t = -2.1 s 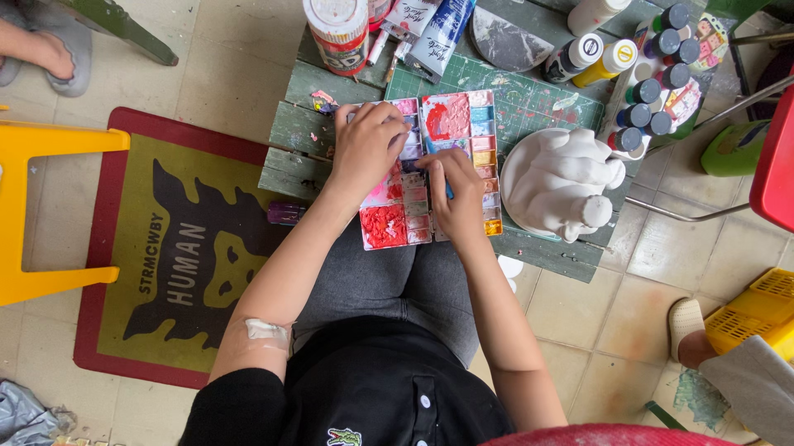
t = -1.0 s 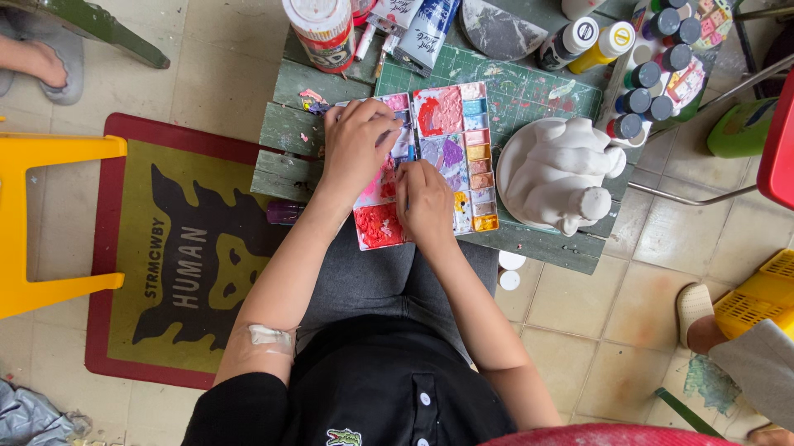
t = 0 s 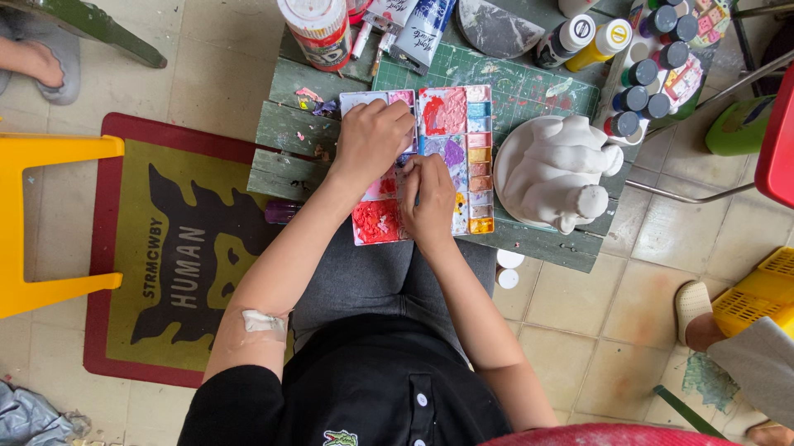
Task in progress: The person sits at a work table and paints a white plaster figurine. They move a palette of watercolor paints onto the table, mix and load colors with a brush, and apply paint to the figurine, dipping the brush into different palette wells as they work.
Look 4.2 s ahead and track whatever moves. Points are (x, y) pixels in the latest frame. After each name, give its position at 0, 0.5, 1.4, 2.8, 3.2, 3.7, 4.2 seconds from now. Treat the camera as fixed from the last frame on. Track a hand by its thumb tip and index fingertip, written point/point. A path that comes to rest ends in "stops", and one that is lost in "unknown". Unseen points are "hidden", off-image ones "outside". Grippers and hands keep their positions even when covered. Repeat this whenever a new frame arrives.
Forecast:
blue-handled painting tool: (421, 159) (419, 165) (418, 196) (413, 191) (413, 191) (411, 191) (411, 184)
left hand: (411, 127)/(408, 126) (402, 127)/(402, 120) (396, 132)/(384, 129) (382, 115)/(378, 112) (370, 115)/(365, 109) (330, 118)/(333, 114) (313, 114)/(310, 110)
right hand: (416, 170)/(410, 166) (417, 171)/(409, 170) (414, 190)/(407, 190) (408, 189)/(404, 190) stops

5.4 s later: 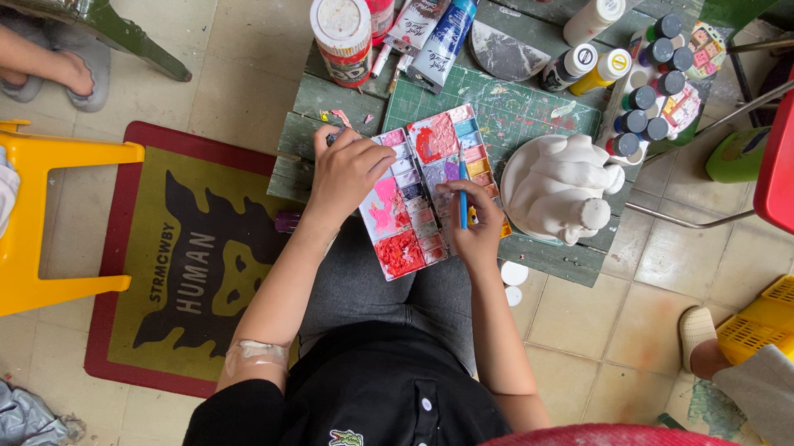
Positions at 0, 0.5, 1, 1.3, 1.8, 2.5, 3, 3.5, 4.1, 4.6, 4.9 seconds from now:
blue-handled painting tool: (463, 193) (450, 204) (444, 201) (444, 200) (454, 206) (423, 169) (431, 157) (434, 144) (435, 152) (430, 145) (435, 136)
left hand: (392, 158)/(388, 153) (408, 160)/(403, 163) (408, 157)/(407, 151) (349, 127)/(339, 120) (339, 126)/(341, 117) (382, 142)/(382, 133) (384, 139)/(385, 134) stops
right hand: (454, 195)/(450, 185) (442, 196)/(435, 185) (436, 195)/(431, 185) (435, 195)/(430, 184) (447, 198)/(437, 184) (418, 161)/(421, 158) (428, 152)/(426, 153) (435, 132)/(431, 143) (441, 144)/(435, 152) (428, 139)/(427, 145) (438, 120)/(433, 133)

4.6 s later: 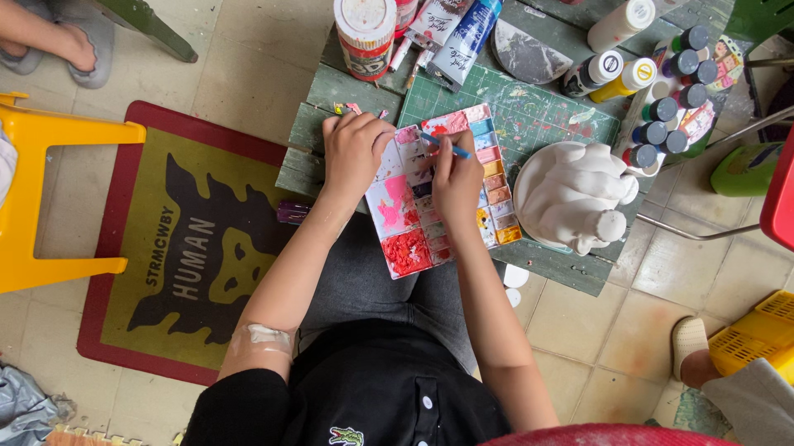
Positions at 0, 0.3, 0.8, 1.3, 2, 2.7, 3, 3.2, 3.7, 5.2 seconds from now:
white paint palette: (438, 190) (439, 190) (439, 189) (438, 190) (441, 191) (440, 190) (441, 191) (431, 189) (424, 168) (448, 162)
blue-handled painting tool: (442, 144) (447, 134) (459, 125) (426, 169) (433, 164) (407, 178) (404, 176) (397, 185) (464, 208) (475, 205)
left hand: (395, 129)/(395, 127) (393, 131)/(393, 128) (394, 128)/(393, 127) (394, 130)/(393, 128) (394, 132)/(395, 131) (396, 128)/(395, 126) (393, 130)/(390, 127) (378, 135)/(375, 131) (350, 160)/(343, 159) (378, 173)/(379, 172)
right hand: (440, 138)/(438, 144) (451, 119)/(445, 132) (468, 113)/(458, 122) (417, 166)/(422, 162) (432, 154)/(435, 165) (402, 175)/(407, 177) (396, 180)/(399, 174) (392, 186)/(392, 174) (460, 205)/(458, 199) (468, 203)/(469, 196)

